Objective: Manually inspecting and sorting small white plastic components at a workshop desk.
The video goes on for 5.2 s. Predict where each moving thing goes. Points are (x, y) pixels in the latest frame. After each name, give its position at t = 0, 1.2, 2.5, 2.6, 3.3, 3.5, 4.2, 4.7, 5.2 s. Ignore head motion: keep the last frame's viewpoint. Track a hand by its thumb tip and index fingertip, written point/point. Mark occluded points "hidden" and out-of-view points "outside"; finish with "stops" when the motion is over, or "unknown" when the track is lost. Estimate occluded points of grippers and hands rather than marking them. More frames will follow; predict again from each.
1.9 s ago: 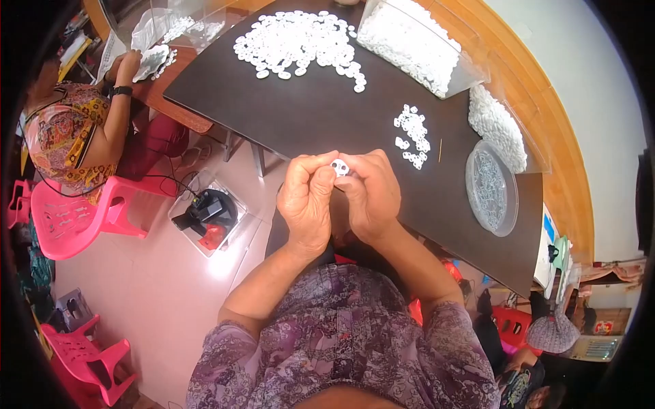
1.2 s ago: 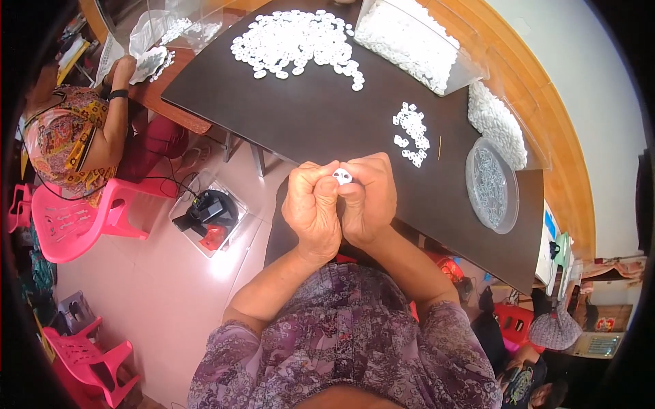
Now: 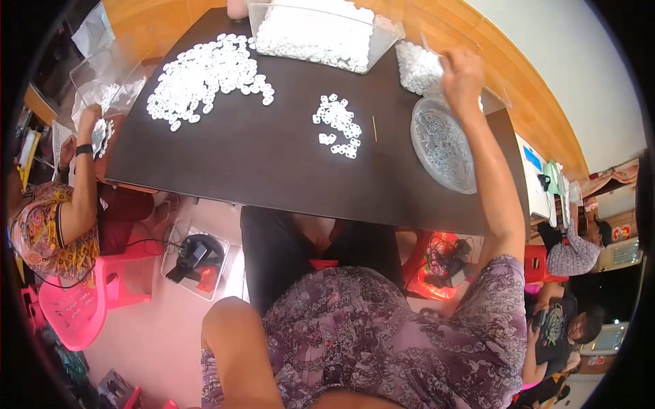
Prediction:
small white plastic insert: hidden hidden hidden hidden (274, 132) (280, 149) (313, 197) (333, 219) (358, 210)
right hand: (441, 61)/(441, 58) (311, 107)/(313, 104) (295, 114)/(290, 113) (295, 116)/(290, 115) (433, 143)/(432, 141) (428, 145)/(426, 144) (421, 139)/(424, 142) (431, 143)/(435, 141) (433, 158)/(436, 155)

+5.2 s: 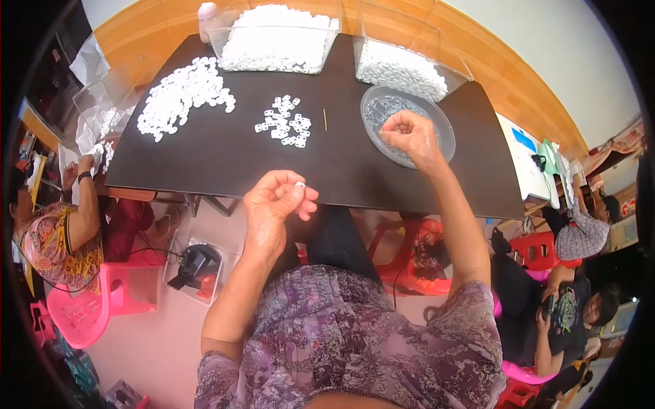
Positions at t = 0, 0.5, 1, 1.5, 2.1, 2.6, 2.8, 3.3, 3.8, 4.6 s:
small white plastic insert: (300, 186) (287, 167) (267, 174) (249, 178) (249, 176) (244, 172) (241, 170) (230, 165) (227, 167) (219, 166)
thin metal spring: hidden (300, 167) (275, 173) (258, 176) (252, 174) (248, 170) (245, 168) (236, 162) (232, 163) (223, 162)
white oval plastic shell: (229, 107) (229, 107) (229, 107) (229, 107) (229, 107) (229, 107) (229, 107) (229, 107) (234, 104) (228, 150)
left hand: (301, 183)/(302, 180) (287, 167)/(287, 161) (267, 175)/(267, 165) (250, 181)/(250, 171) (249, 180)/(248, 172) (244, 174)/(244, 167) (242, 172)/(244, 166) (229, 168)/(229, 162) (226, 168)/(227, 162) (220, 166)/(221, 158)
right hand: (384, 136)/(387, 133) (310, 167)/(307, 157) (281, 173)/(278, 166) (262, 179)/(261, 168) (254, 174)/(254, 168) (253, 168)/(253, 166) (246, 167)/(250, 165) (249, 111)/(241, 107) (246, 104)/(240, 104) (232, 146)/(229, 143)

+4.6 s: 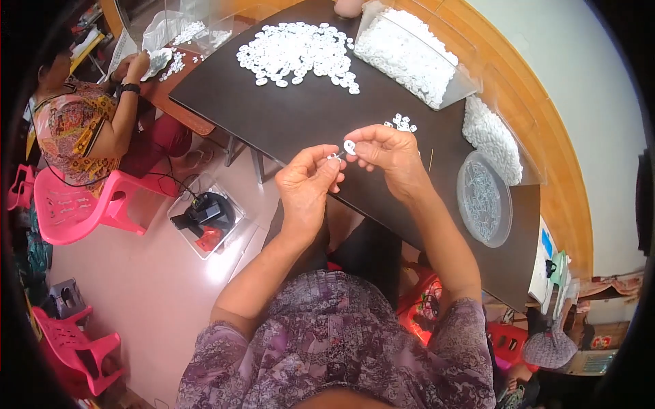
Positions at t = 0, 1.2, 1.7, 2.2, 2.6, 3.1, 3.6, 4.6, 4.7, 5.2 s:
small white plastic insert: (333, 157) (321, 167) (326, 177) (325, 179) (323, 180) (323, 177) (325, 177) (348, 197) (349, 198) (354, 202)
thin metal spring: (339, 155) (328, 168) (330, 173) (332, 178) (329, 178) hidden hidden hidden hidden hidden
white oval plastic shell: (350, 147) (334, 156) (336, 167) (339, 175) (337, 176) (331, 175) (330, 175) (350, 190) (351, 191) (356, 195)
left hand: (335, 159)/(337, 149) (325, 171)/(329, 160) (327, 180)/(330, 168) (328, 182)/(331, 172) (326, 183)/(330, 174) (327, 181)/(328, 165) (326, 178)/(326, 164) (343, 191)/(343, 175) (345, 192)/(344, 176) (348, 197)/(349, 185)
right hand: (357, 145)/(350, 139) (342, 156)/(336, 149) (342, 159)/(335, 155) (344, 163)/(336, 163) (340, 166)/(335, 162) (335, 164)/(334, 165) (334, 183)/(334, 169) (345, 202)/(353, 183) (346, 203)/(355, 183) (350, 208)/(363, 191)

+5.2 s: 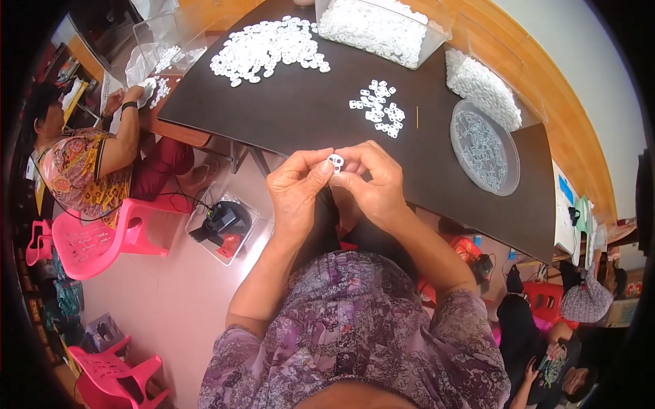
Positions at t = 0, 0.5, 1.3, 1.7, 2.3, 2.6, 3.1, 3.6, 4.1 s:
small white plastic insert: (337, 168) (348, 173) (355, 174) (349, 171) (345, 173) (342, 169) (337, 168) stops
white oval plastic shell: (336, 161) (345, 165) (352, 167) (347, 163) (342, 163) (339, 160) (335, 158) stops
left hand: (328, 163)/(329, 152) (339, 169)/(338, 155) (344, 170)/(344, 159) (341, 167)/(339, 153) (340, 167)/(338, 153) (336, 164)/(333, 150) (331, 161)/(330, 149) (327, 159)/(328, 147) (324, 158)/(326, 149)
right hand: (334, 174)/(342, 155) (343, 179)/(351, 159) (347, 182)/(359, 158) (348, 176)/(355, 154) (351, 162)/(349, 157) (349, 159)/(348, 152) (345, 164)/(343, 154) (337, 171)/(341, 150) (332, 170)/(339, 149)

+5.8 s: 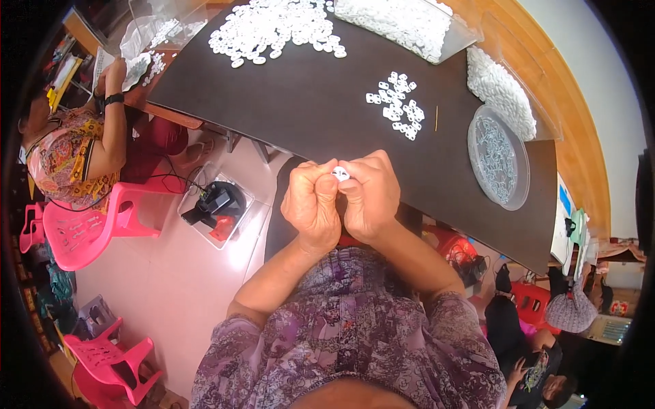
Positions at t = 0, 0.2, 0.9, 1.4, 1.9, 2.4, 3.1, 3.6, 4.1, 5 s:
white oval plastic shell: (341, 173) (342, 173) (337, 186) (419, 140) hidden hidden hidden hidden hidden hidden
small white plastic insert: (372, 98) (372, 98) (372, 98) (372, 98) (372, 98) (373, 108) (376, 123) (368, 135) (378, 146) (355, 152)
thin metal spring: hidden hidden hidden hidden hidden hidden hidden hidden (423, 148) (362, 155)
left hand: (330, 175)/(328, 165) (328, 175)/(330, 165) (328, 190)/(330, 181) (338, 158)/(334, 129) (359, 128)/(359, 117) (360, 97)/(363, 95) (374, 118)/(368, 118) (370, 134)/(371, 132) (377, 144)/(381, 145) (356, 152)/(358, 150)
right hand: (334, 179)/(347, 164) (333, 181)/(346, 163) (329, 193)/(342, 176) (426, 152)/(428, 142) (557, 99)/(557, 94) (495, 113)/(498, 108) (478, 147)/(478, 144) (480, 145)/(481, 147) (427, 153)/(432, 140) (368, 159)/(369, 145)

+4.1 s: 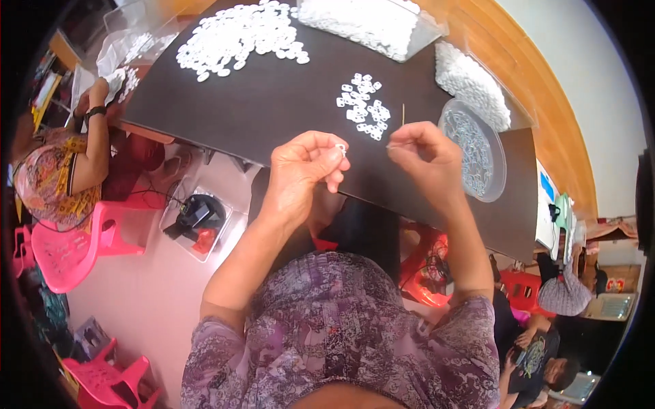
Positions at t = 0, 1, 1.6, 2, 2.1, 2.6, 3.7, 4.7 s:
small white plastic insert: (341, 148) (317, 157) (313, 159) (294, 151) (294, 151) (291, 145) (284, 119) (286, 131)
thin metal spring: (388, 147) (326, 159) (324, 158) (304, 150) (302, 149) hidden (292, 117) (290, 124)
white oval plastic shell: (303, 59) (303, 59) (303, 59) (303, 59) (303, 59) (303, 59) (303, 59) (301, 119)
left hand: (339, 147)/(344, 148) (318, 156)/(321, 155) (315, 159)/(318, 159) (296, 151)/(302, 151) (293, 151)/(300, 150) (293, 147)/(298, 145) (283, 120)/(286, 115) (282, 131)/(286, 120)
right hand: (393, 151)/(396, 139) (332, 162)/(332, 148) (325, 164)/(326, 151) (311, 151)/(309, 144) (310, 149)/(309, 145) (304, 140)/(306, 141) (318, 64)/(317, 62) (312, 119)/(305, 112)

